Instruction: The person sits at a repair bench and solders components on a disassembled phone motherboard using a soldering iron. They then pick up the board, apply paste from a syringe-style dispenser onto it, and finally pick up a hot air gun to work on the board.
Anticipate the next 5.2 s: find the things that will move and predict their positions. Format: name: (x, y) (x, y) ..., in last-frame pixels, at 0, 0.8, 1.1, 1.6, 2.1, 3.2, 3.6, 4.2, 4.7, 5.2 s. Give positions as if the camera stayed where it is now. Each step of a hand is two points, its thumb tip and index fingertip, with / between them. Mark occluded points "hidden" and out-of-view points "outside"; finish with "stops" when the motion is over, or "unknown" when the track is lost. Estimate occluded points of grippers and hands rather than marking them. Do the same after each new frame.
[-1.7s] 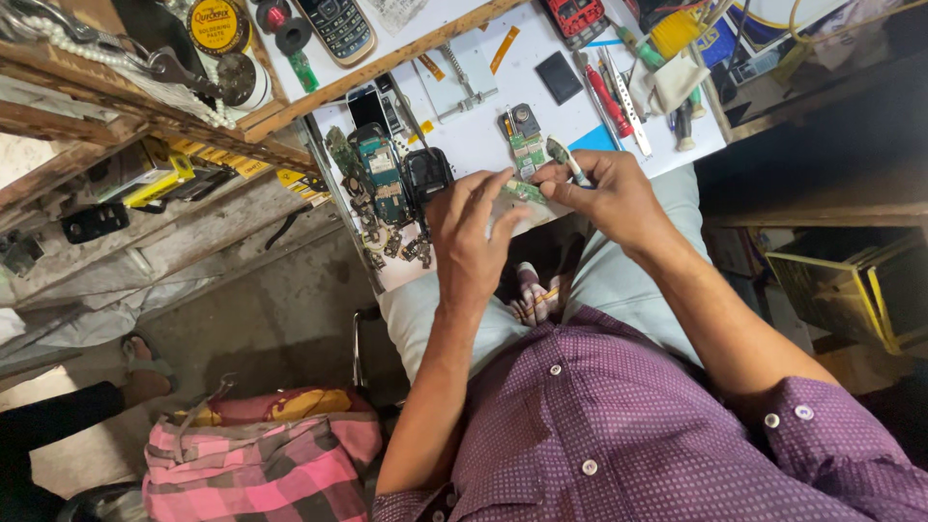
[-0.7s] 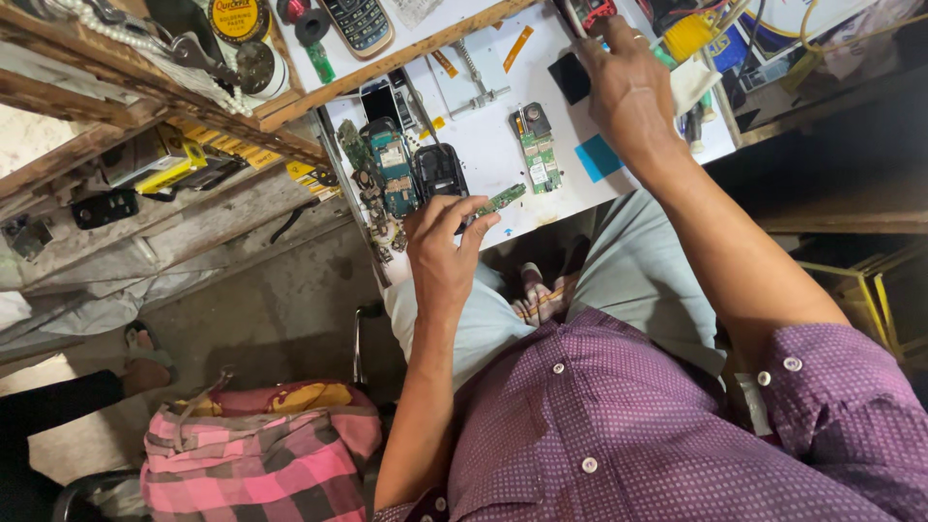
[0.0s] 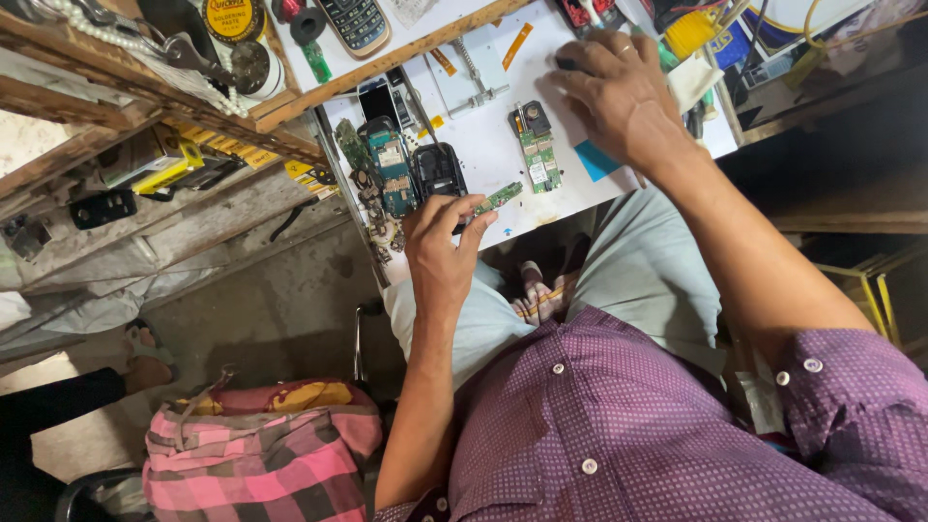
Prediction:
small green circuit board: (499, 197) (488, 195) (459, 199) (455, 194) (484, 195) (535, 196) stops
metal circuit board holder: (464, 75) (464, 75) (468, 73) (487, 97) (508, 136) (522, 157) stops
left hand: (493, 216)/(479, 201) (484, 213)/(469, 199) (456, 218)/(441, 205) (454, 211)/(436, 199) (478, 212)/(465, 197) (525, 211)/(515, 191) stops
right hand: (564, 107)/(551, 83) (529, 125)/(515, 98) (504, 98)/(497, 87) (525, 131)/(521, 121) (548, 181)/(545, 167) (573, 198)/(560, 180) (566, 195)/(534, 165) (540, 152)/(510, 120) (531, 148)/(503, 119) (562, 199)/(534, 178)

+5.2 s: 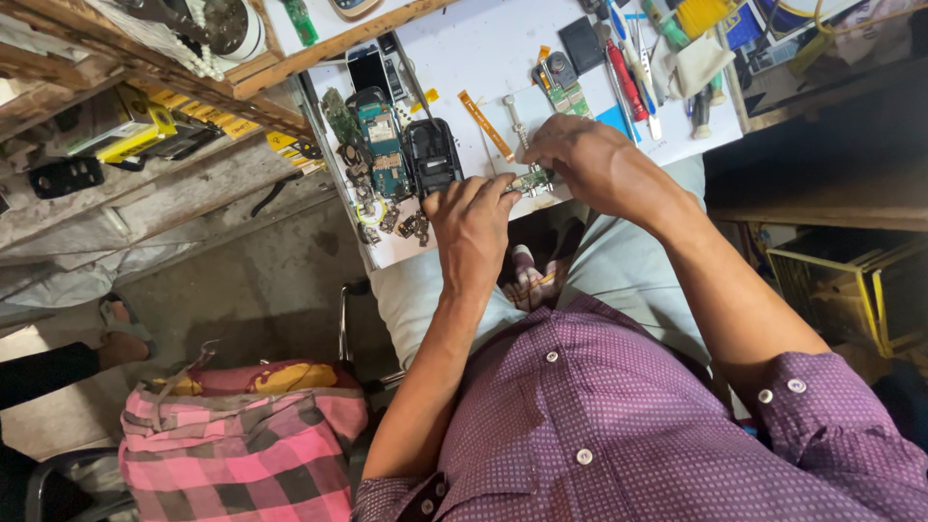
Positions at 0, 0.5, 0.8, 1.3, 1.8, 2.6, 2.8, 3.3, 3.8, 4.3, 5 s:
small green circuit board: (531, 180) (534, 180) (537, 178) (546, 185) (574, 187) (559, 215) (562, 216) (561, 225) (562, 232) (553, 228) (553, 223)
left hand: (518, 194)/(510, 178) (518, 194)/(510, 178) (519, 192)/(513, 176) (529, 199)/(526, 179) (523, 207)/(519, 183) (521, 200)/(520, 188) (536, 223)/(530, 202) (551, 251)/(545, 195) (550, 219)/(546, 208) (540, 214)/(539, 214) (517, 201)/(514, 191)
right hand: (559, 182)/(532, 159) (557, 169)/(533, 154) (565, 176)/(544, 153) (568, 190)/(560, 168) (596, 193)/(592, 175) (583, 214)/(581, 195) (584, 210)/(579, 194) (579, 211)/(571, 195) (569, 215)/(570, 196) (570, 243)/(561, 231) (571, 239)/(563, 230)

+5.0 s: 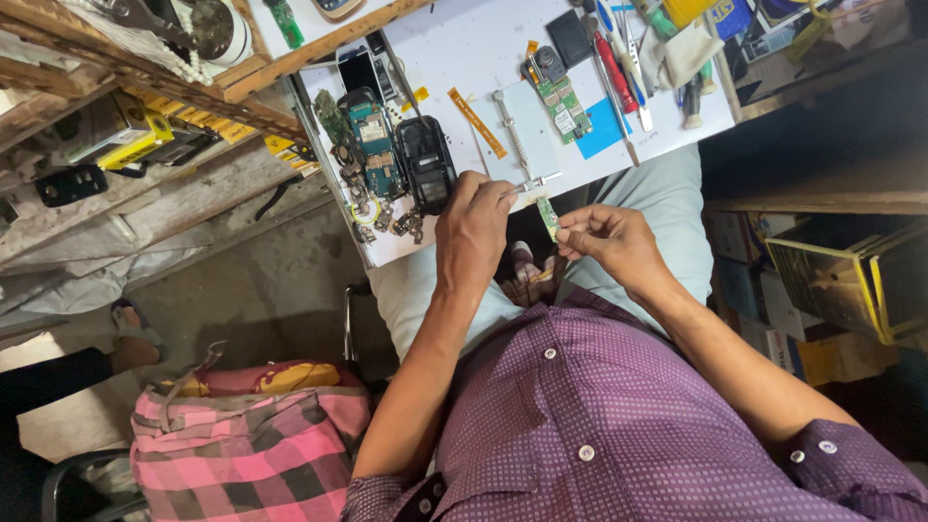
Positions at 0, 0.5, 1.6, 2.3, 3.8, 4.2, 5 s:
small green circuit board: (550, 219) (541, 210) (522, 163) (519, 156) stops
left hand: (511, 197)/(508, 187) (514, 197)/(510, 189) (501, 170)/(492, 140) (499, 162)/(488, 133) (435, 173)/(426, 150) (429, 182)/(417, 163) (431, 196)/(421, 178)
right hand: (567, 234)/(560, 225) (556, 223)/(553, 216) (538, 178)/(537, 162) (536, 170)/(534, 158) (536, 221)/(555, 216) (592, 1)/outside outside

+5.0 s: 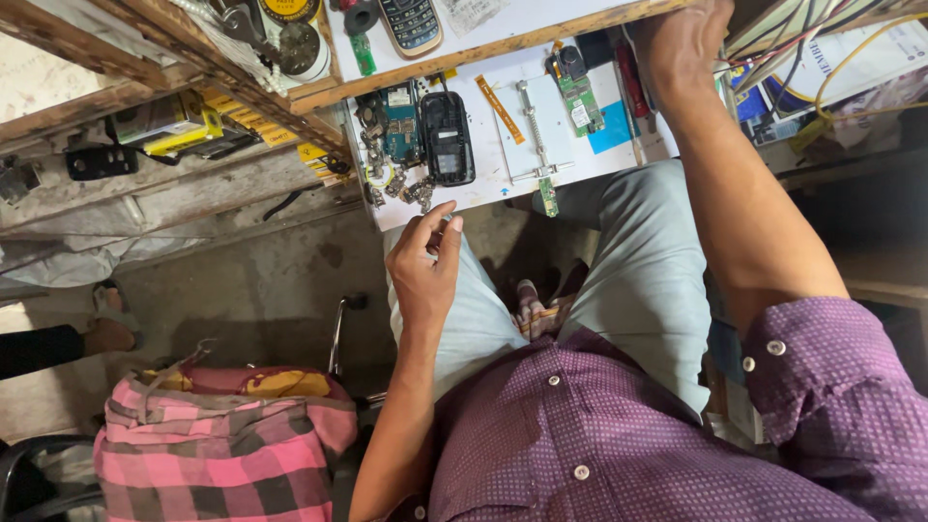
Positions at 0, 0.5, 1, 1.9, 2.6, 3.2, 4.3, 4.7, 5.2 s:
paste syringe with blue label: hidden hidden (663, 110) (654, 175) (701, 180) (702, 172) (648, 146) stops
left hand: (459, 223)/(451, 204) (480, 222)/(474, 204) (556, 200)/(558, 182) (595, 169)/(595, 176) (640, 193)/(634, 193) (646, 200)/(643, 192) (547, 219)/(551, 220) stops
right hand: outside/(658, 7) (669, 31)/(675, 16) (692, 146)/(692, 137) (688, 183)/(723, 159) (731, 173)/(802, 166) (710, 168)/(815, 154) (637, 153)/(746, 113) (630, 150)/(737, 105) (628, 150)/(730, 105)

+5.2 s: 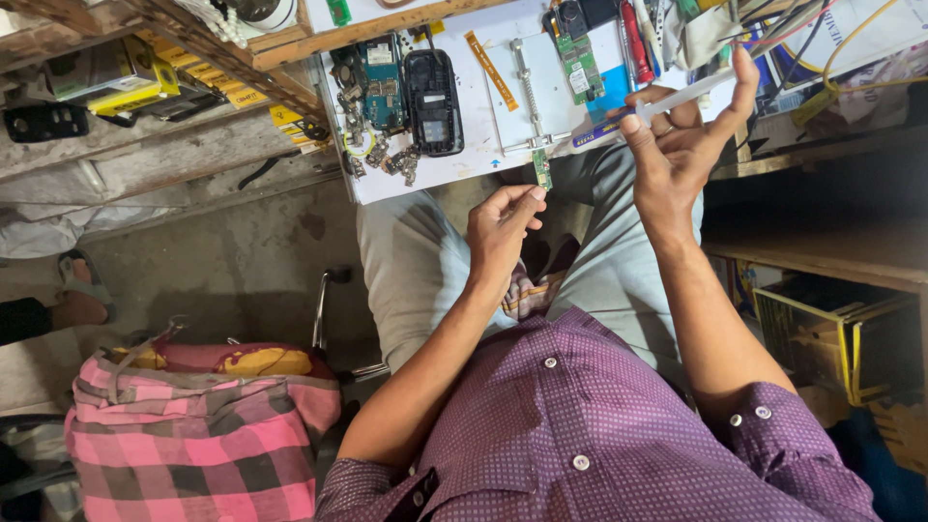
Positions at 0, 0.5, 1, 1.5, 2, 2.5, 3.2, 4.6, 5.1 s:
right hand: (627, 119)/(740, 71) (625, 119)/(740, 70) (626, 124)/(735, 76) (626, 126)/(733, 76) (626, 126)/(733, 81) (630, 126)/(737, 80) (626, 127)/(734, 78) (617, 134)/(716, 88) (617, 134)/(716, 87)

